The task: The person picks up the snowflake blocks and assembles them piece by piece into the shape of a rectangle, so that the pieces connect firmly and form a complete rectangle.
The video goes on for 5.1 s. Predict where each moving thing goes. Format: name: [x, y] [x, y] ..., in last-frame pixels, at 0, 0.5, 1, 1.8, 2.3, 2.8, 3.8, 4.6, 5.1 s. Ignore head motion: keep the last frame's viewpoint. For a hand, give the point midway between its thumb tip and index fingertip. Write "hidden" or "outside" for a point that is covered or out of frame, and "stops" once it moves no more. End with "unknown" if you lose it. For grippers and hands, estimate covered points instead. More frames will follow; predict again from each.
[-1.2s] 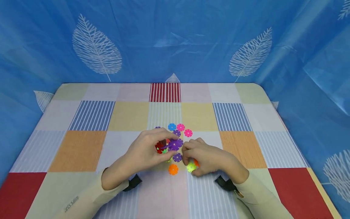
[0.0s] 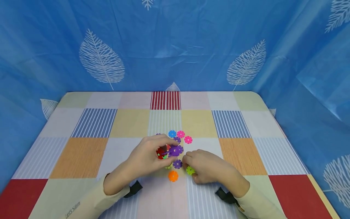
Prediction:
multicolored snowflake block chain: [166, 152] [166, 151] [166, 150] [168, 152] [168, 152] [168, 151] [175, 156] [168, 149] [170, 151]
lime snowflake block: [190, 170] [187, 163] [186, 153] [188, 149] [187, 149] [186, 148] [185, 153] [186, 148] [183, 148]
right hand: [191, 171] [186, 166] [187, 157] [191, 151] [188, 152] [189, 150] [188, 155] [191, 150] [189, 151]

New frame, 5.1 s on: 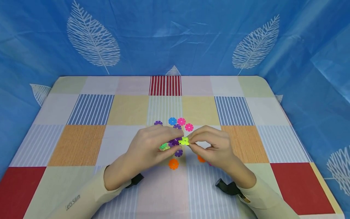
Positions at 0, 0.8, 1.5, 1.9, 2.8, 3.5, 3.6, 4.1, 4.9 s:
multicolored snowflake block chain: [170, 144] [168, 140] [164, 144] [164, 144] hidden [163, 143] [163, 143] [163, 146] [166, 142]
orange snowflake block: [201, 159] [201, 159] [202, 157] [204, 150] [198, 134] [191, 139] [191, 140] [189, 144] [188, 140]
right hand: [191, 144] [201, 138] [202, 159] [204, 154] [197, 134] [193, 142] [191, 144] [189, 146] [191, 142]

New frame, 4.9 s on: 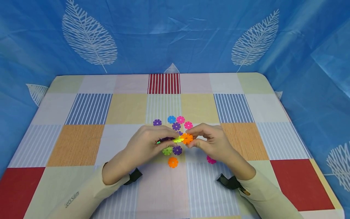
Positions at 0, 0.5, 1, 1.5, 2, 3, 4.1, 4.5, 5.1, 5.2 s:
lime snowflake block: [178, 140] [174, 143] [172, 144] [166, 138] stops
orange snowflake block: [187, 139] [184, 143] [182, 144] [175, 136] [175, 136] [176, 136] [177, 137] [176, 136] stops
purple snowflake block: [177, 150] [177, 150] [177, 150] [177, 150] [177, 150] [180, 149] [188, 135] [185, 134] stops
right hand: [190, 141] [186, 145] [186, 148] [181, 145] [178, 155] [183, 151] [190, 139] [190, 139] [188, 136] [188, 136]

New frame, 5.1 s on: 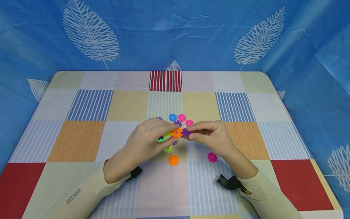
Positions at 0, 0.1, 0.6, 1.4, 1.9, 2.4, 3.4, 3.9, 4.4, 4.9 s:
multicolored snowflake block chain: [162, 138] [163, 138] [163, 138] [164, 138] [167, 155] [169, 158] [161, 156] [171, 157] [173, 159] [173, 160]
lime snowflake block: [168, 134] [168, 135] [170, 135] [172, 136] [176, 145] [176, 147] [165, 146] [172, 144] [173, 146] [174, 149]
orange snowflake block: [177, 133] [178, 133] [179, 138] [178, 133] [180, 138] [180, 141] [169, 139] [172, 137] [174, 139] [176, 142]
purple snowflake block: [186, 132] [186, 133] [187, 138] [187, 131] [186, 132] [184, 135] [173, 133] [173, 129] [175, 132] [176, 134]
purple snowflake block: hidden hidden hidden hidden hidden hidden [181, 135] [189, 141] [189, 135] [189, 129]
left hand: [180, 135] [180, 136] [181, 140] [179, 135] [180, 136] [181, 137] [173, 132] [172, 130] [175, 133] [177, 136]
right hand: [190, 135] [190, 135] [188, 139] [188, 133] [187, 133] [186, 137] [182, 137] [190, 141] [189, 138] [189, 131]

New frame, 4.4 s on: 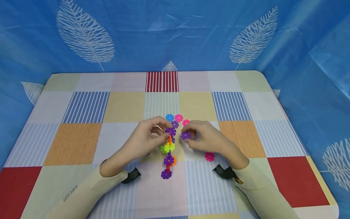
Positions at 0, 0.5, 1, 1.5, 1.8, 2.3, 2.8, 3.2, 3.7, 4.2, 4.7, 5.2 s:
multicolored snowflake block chain: [169, 159] [170, 160] [170, 160] [170, 160] [169, 160] [170, 162] [169, 164] [169, 163] [167, 165] [165, 164] [164, 163] [165, 166]
lime snowflake block: [170, 147] [171, 149] [171, 149] [171, 149] [171, 148] [171, 150] [171, 153] [171, 152] [168, 154] [165, 153] [164, 152] [165, 156]
orange snowflake block: [170, 139] [172, 142] [172, 142] [172, 142] [172, 141] [172, 144] [172, 147] [172, 146] [169, 149] [165, 149] [164, 148] [166, 154]
purple snowflake block: [171, 132] [172, 134] [172, 134] [172, 134] [172, 134] [172, 136] [172, 138] [172, 137] [167, 138] [163, 138] [162, 136] [164, 141]
purple snowflake block: [186, 135] [185, 129] [185, 133] [186, 130] [183, 131] [181, 136] [180, 139] [179, 138] [174, 138] [172, 137] [171, 136] [173, 141]
left hand: [171, 133] [173, 137] [172, 136] [172, 136] [172, 136] [172, 138] [173, 140] [172, 139] [175, 140] [173, 140] [171, 140] [173, 145]
right hand: [186, 138] [185, 131] [185, 134] [186, 133] [184, 133] [184, 136] [181, 140] [180, 139] [177, 138] [176, 137] [172, 144] [172, 146]

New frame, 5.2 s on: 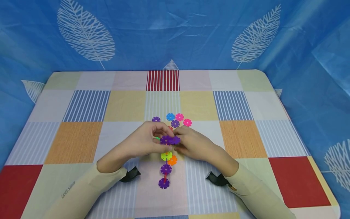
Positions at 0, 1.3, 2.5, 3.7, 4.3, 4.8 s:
purple snowflake block: hidden [179, 145] [183, 138] [181, 141] stops
right hand: [173, 146] [178, 146] [184, 141] [183, 144] stops

